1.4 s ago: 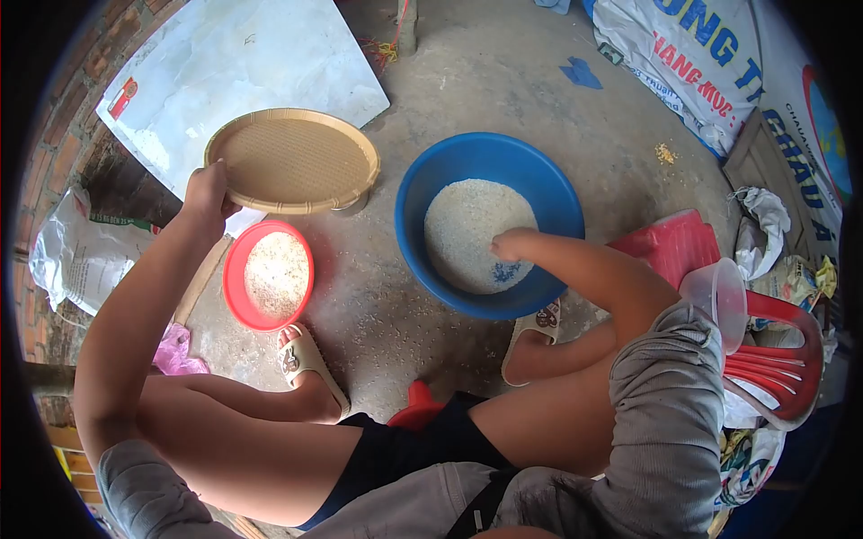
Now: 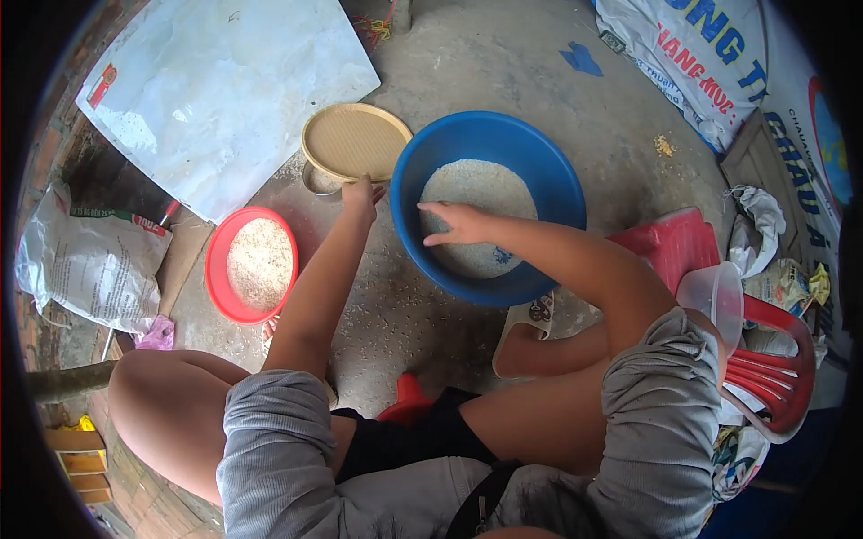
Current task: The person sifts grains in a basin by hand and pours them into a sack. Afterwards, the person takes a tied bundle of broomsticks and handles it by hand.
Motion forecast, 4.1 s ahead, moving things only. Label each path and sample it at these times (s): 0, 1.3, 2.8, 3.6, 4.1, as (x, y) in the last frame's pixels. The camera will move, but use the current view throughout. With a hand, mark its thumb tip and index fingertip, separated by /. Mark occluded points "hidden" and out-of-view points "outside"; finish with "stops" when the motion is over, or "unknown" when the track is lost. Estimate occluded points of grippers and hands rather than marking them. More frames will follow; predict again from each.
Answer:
round tan sieve tray: (356, 143) (416, 102) stops
blue plastic basin: (487, 209) (489, 203) (399, 295) (417, 213) (418, 214)
left hand: (369, 172)/(369, 176) (430, 250)/(427, 248) (289, 313)/(293, 324) (301, 305)/(307, 282) (369, 215)/(372, 208)
right hand: (428, 243)/(421, 205) (572, 189)/(580, 183) (487, 230)/(500, 219) (492, 201)/(486, 171) (477, 227)/(471, 203)

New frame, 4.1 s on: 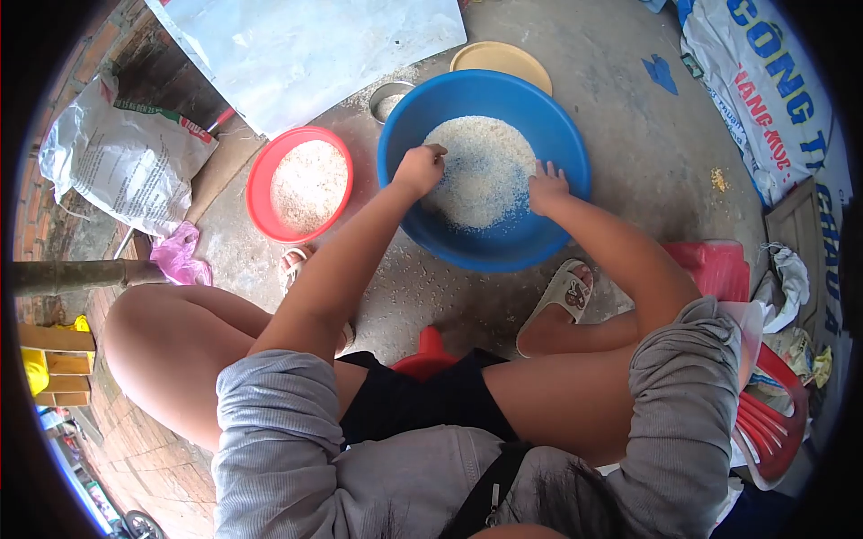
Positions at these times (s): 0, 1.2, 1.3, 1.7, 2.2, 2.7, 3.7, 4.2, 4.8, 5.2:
left hand: (440, 158)/(444, 152) (462, 117)/(462, 109) (472, 121)/(471, 108) (519, 149)/(520, 129) (530, 219)/(534, 212) (502, 143)/(494, 160) (471, 117)/(480, 134) (470, 132)/(487, 133) (459, 190)/(458, 183) (455, 186)/(453, 180)
right hand: (539, 199)/(538, 175) (536, 119)/(532, 108) (539, 121)/(535, 109) (538, 119)/(545, 100) (534, 120)/(539, 100) (531, 135)/(534, 122) (459, 181)/(440, 186) (463, 174)/(440, 175) (471, 168)/(455, 171) (466, 170)/(451, 173)

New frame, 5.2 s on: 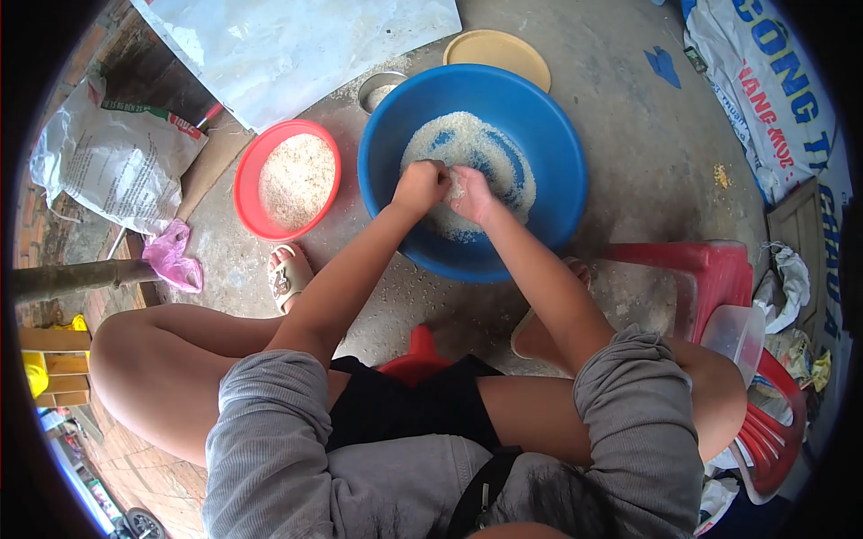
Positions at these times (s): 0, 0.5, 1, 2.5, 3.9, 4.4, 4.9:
left hand: (446, 180)/(444, 174) (440, 169)/(438, 168) (289, 97)/(286, 97) unknown
right hand: (457, 164)/(442, 167) (474, 173)/(457, 173) (471, 175)/(457, 179) (292, 95)/(267, 18) (455, 24)/outside (510, 1)/outside outside

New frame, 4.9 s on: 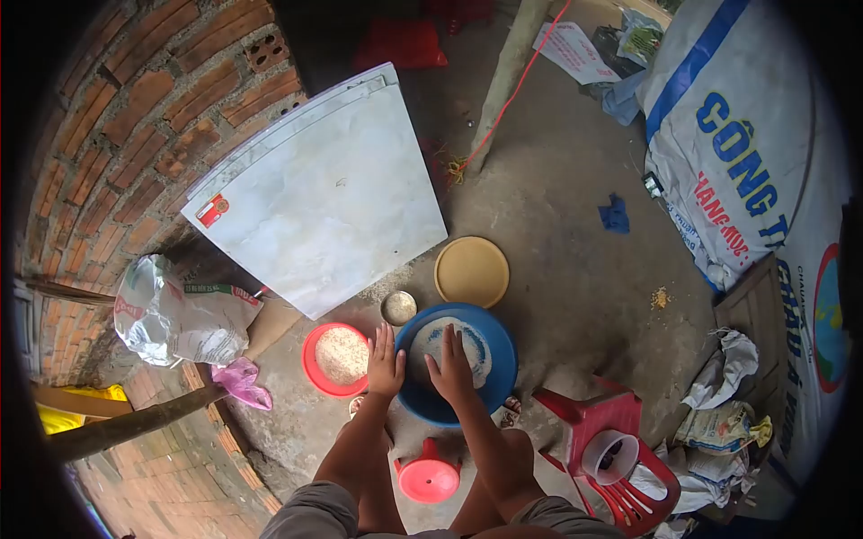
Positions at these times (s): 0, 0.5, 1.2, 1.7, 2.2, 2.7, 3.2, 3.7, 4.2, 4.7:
white woven sack with green and red stripe: (182, 317) (182, 317) (182, 317) (182, 317) (182, 317) (189, 306) (152, 342) (161, 377) (203, 406) (441, 538)

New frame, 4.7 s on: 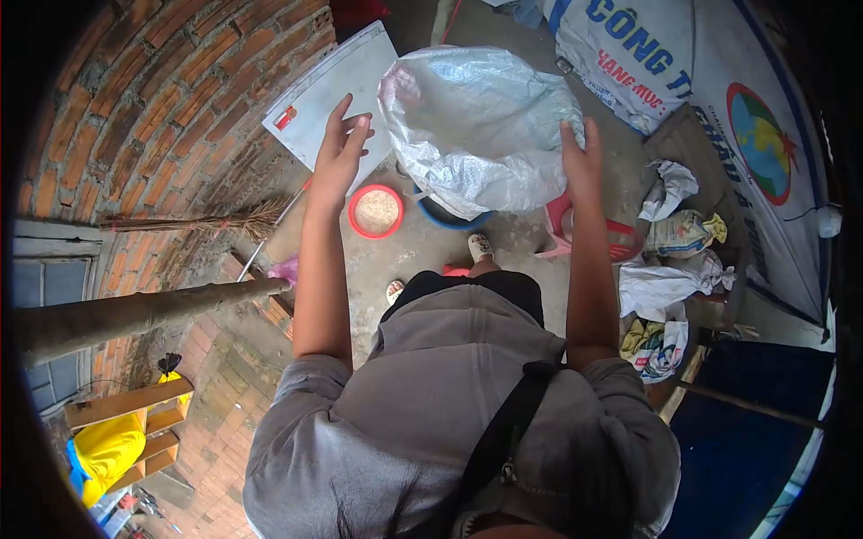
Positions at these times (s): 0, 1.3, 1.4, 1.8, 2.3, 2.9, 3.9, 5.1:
blue plastic basin: (452, 209) (452, 209) (452, 209) (452, 209) (453, 198) (296, 216) (157, 270) (167, 213)
white woven sack with green and red stripe: (481, 129) (534, 115) (519, 138) (515, 163) (518, 161) (460, 149) (317, 244) (326, 235)
left hand: (365, 120)/(350, 100) (415, 193)/(417, 201) (422, 203)/(425, 211) (450, 213)/(438, 231) (447, 215)/(445, 217) (385, 280)/(368, 287) (247, 406)/(234, 416) (277, 336)/(244, 366)
right hand: (562, 123)/(566, 122) (579, 122)/(582, 125) (554, 143)/(563, 147) (542, 172)/(555, 162) (549, 160)/(552, 149) (495, 120)/(485, 116) (260, 178)/(253, 185) (271, 175)/(260, 195)

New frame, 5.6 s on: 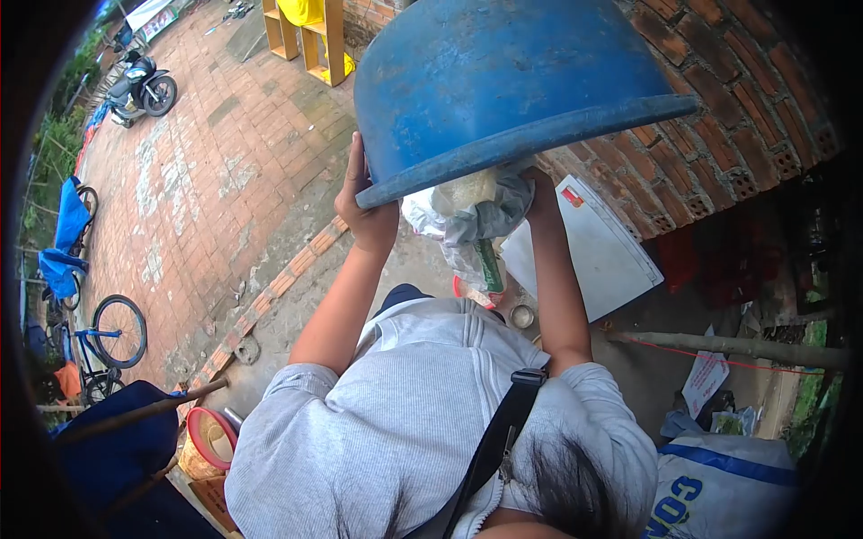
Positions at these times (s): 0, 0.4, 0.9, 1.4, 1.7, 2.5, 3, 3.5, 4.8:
blue plastic basin: (510, 92) (498, 109) (211, 157) (223, 301) (294, 204) (512, 156) (512, 187) (445, 186) (442, 188)
white woven sack with green and red stripe: (468, 218) (453, 244) (410, 194) (441, 130) (374, 220) (519, 208) (550, 211) (530, 140) (533, 153)
left hand: (385, 169)/(352, 134) (364, 180)/(324, 154) (176, 282)/(163, 276) (222, 365)/(205, 359) (293, 275)/(265, 230) (454, 241)/(455, 183) (463, 202)/(464, 166) (402, 197)/(401, 197) (398, 199)/(396, 197)
right hand: (525, 171)/(508, 157) (512, 169)/(498, 147) (456, 160)/(438, 150) (508, 92)/(479, 79) (329, 258)/(321, 228) (473, 233)/(460, 205) (579, 186)/(577, 176) (562, 125)/(555, 121) (556, 176)/(558, 186)

